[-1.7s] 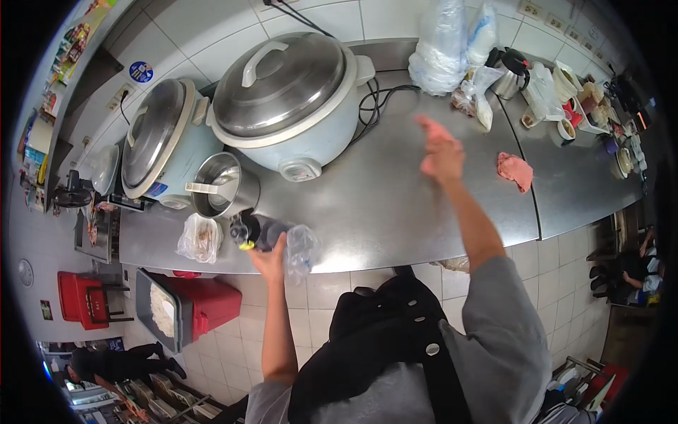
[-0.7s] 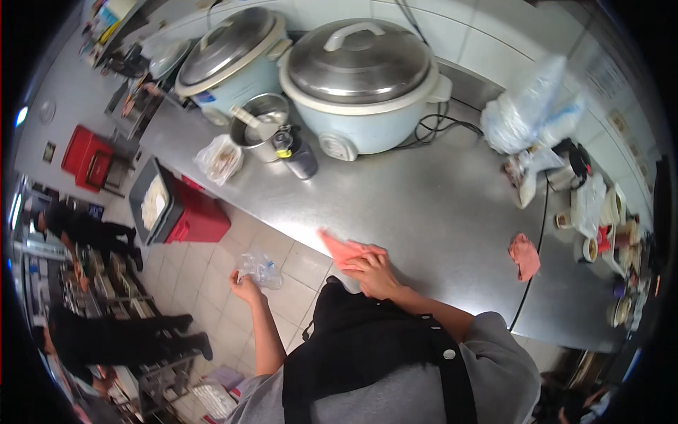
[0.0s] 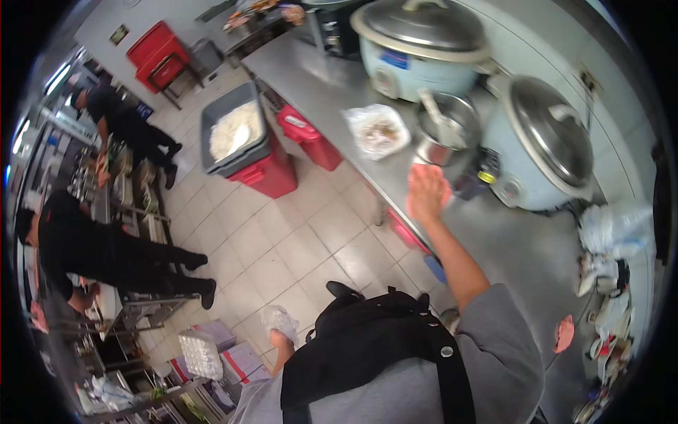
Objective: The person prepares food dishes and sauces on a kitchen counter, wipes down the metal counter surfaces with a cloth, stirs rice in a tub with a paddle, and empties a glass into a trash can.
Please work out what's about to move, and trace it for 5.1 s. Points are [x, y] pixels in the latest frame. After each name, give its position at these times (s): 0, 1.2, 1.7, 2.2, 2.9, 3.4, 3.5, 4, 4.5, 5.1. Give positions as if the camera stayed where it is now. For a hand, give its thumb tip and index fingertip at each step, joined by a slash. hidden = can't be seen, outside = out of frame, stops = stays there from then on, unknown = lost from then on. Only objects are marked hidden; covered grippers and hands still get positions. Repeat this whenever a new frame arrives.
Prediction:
pink cleaning cloth: [429, 188] [415, 182] stops
clear plastic bag: [279, 322] [152, 183] [158, 125] [147, 106] [173, 51] [184, 53] [187, 51] [192, 34] hidden hidden
left hand: [270, 322]/[277, 324] [149, 179]/[154, 177] [156, 124]/[158, 125] [145, 106]/[147, 107] [171, 51]/[172, 52] [182, 53]/[182, 54] [185, 51]/[185, 52] [193, 35]/[193, 37] [180, 40]/[181, 41] [170, 54]/[171, 55]
right hand: [413, 182]/[415, 165] [157, 181]/[158, 180] [160, 122]/[163, 120] [195, 119]/[197, 124] [211, 86]/[214, 89] [202, 62]/[204, 63] [202, 64]/[205, 65] [196, 64]/[197, 67] [184, 45]/[184, 46] [165, 63]/[167, 63]

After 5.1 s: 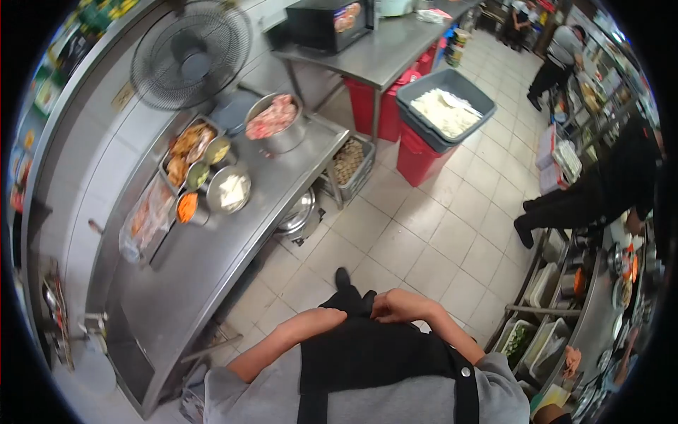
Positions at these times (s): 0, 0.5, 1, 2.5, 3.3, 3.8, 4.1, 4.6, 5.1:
white rice paddle: [459, 106] [459, 106] [459, 106] [454, 90] [477, 99] [460, 104] [476, 91] [454, 96] [483, 102]
left hand: [340, 320]/[339, 321] [421, 204]/[402, 216] [466, 140]/[465, 134] [448, 136]/[431, 122] stops
right hand: [380, 319]/[375, 315] [455, 215]/[454, 216] [506, 163]/[505, 167] [464, 93]/[455, 87] [492, 100]/[478, 97] [475, 108]/[465, 103] [484, 97]/[478, 92] [468, 107]/[462, 101] [489, 100]/[486, 104]

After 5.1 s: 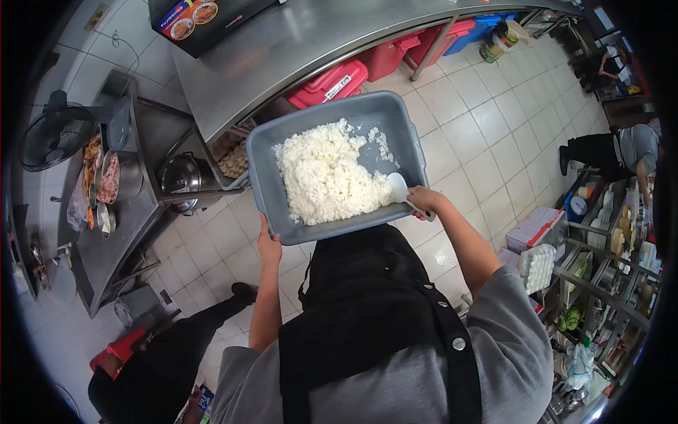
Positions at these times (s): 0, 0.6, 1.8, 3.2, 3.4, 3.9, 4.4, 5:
white rice paddle: [399, 191] [318, 192] [375, 190] stops
left hand: [277, 235]/[260, 211] [277, 235]/[260, 210] [508, 132]/[515, 116] outside outside [142, 4]/[143, 13] [147, 1]/[154, 12] outside
right hand: [412, 196]/[407, 194] [336, 214]/[331, 189] [536, 175]/[534, 170] outside outside outside outside outside

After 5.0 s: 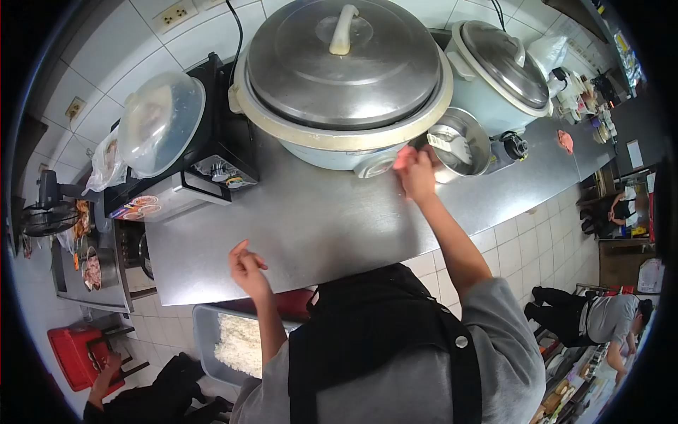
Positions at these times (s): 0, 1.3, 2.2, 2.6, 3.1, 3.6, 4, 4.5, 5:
pink cleaning cloth: [407, 162] [262, 150] [489, 198] [530, 210] [499, 167] [443, 82] [452, 162] [546, 230] [577, 200]
steel pot with a white scoop: [458, 144] [458, 144] [458, 144] [455, 144] [441, 171] [414, 203] [414, 204] [447, 168] [461, 138]
left hand: [240, 249]/[242, 241] [262, 291]/[265, 286] [398, 239]/[404, 231] [453, 157]/[440, 148] [429, 191]/[421, 184] [389, 234]/[382, 224] [384, 229]/[378, 220] [429, 187]/[423, 180] [448, 149]/[438, 150]
right hand: [407, 165]/[416, 151] [268, 171]/[259, 155] [451, 202]/[455, 188] [494, 216]/[500, 199] [459, 179]/[461, 157] [409, 97]/[404, 87] [438, 191]/[424, 179] [526, 234]/[522, 222] [552, 198]/[555, 191]

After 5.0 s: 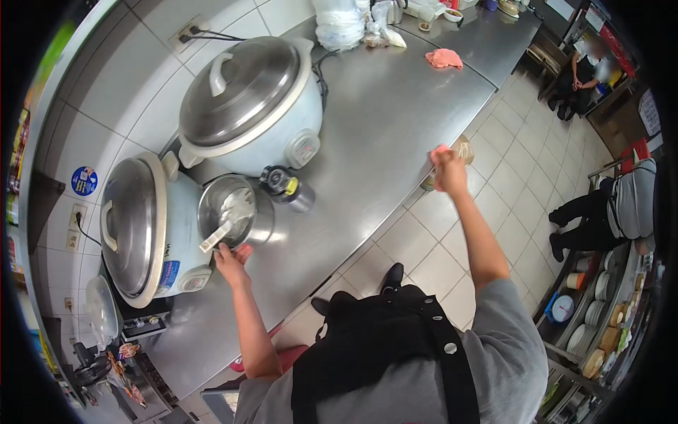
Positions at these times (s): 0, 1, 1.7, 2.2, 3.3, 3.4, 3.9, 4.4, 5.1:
pink cleaning cloth: [440, 159] [434, 71] [424, 35] [475, 31] [490, 69] [482, 74] [523, 43] [506, 36] [509, 27]
crumpled pink cloth: [444, 58] [444, 58] [449, 57] [413, 108] [422, 106] [436, 101] [488, 65] [496, 49] [496, 49]
steel pot with a white scoop: [235, 213] [255, 169] [255, 169] hidden hidden hidden hidden hidden hidden
black marker pen: hidden hidden [460, 22] [460, 22] [460, 22] [460, 22] [460, 22] [460, 22] outside
left hand: [221, 240]/[224, 239] [380, 135]/[382, 129] [445, 53]/[447, 42] [419, 107]/[414, 97] [431, 101]/[422, 100] [447, 97]/[437, 93] [496, 63]/[487, 56] [477, 23]/[468, 19] outside
right hand: [438, 159]/[438, 146] [419, 60]/[420, 58] [425, 36]/[417, 34] [476, 30]/[473, 35] [490, 74]/[485, 64] [482, 84]/[477, 72] [522, 41]/[519, 39] [500, 35]/[495, 29] [504, 28]/[501, 22]

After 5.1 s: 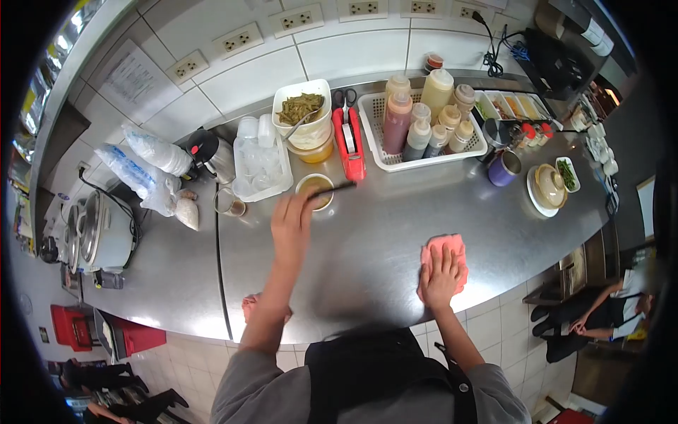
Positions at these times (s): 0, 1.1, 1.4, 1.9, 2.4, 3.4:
pink cleaning cloth: [444, 265] [517, 214] [438, 190] [455, 263] [496, 242] [429, 247]
crumpled pink cloth: [257, 308] [269, 310] [272, 311] [289, 303] [284, 308] [284, 308]
small white bowl of soup: [316, 192] [316, 192] [316, 192] [316, 192] [316, 191] [208, 243]
left hand: [314, 201]/[307, 191] [373, 149]/[370, 140] [272, 305]/[262, 299] [300, 299]/[278, 284] [337, 194]/[290, 182] [225, 248]/[181, 236]
right hand: [426, 263]/[436, 245] [500, 207]/[509, 193] [419, 188]/[427, 170] [439, 269]/[449, 250] [480, 235]/[491, 220] [412, 241]/[422, 224]

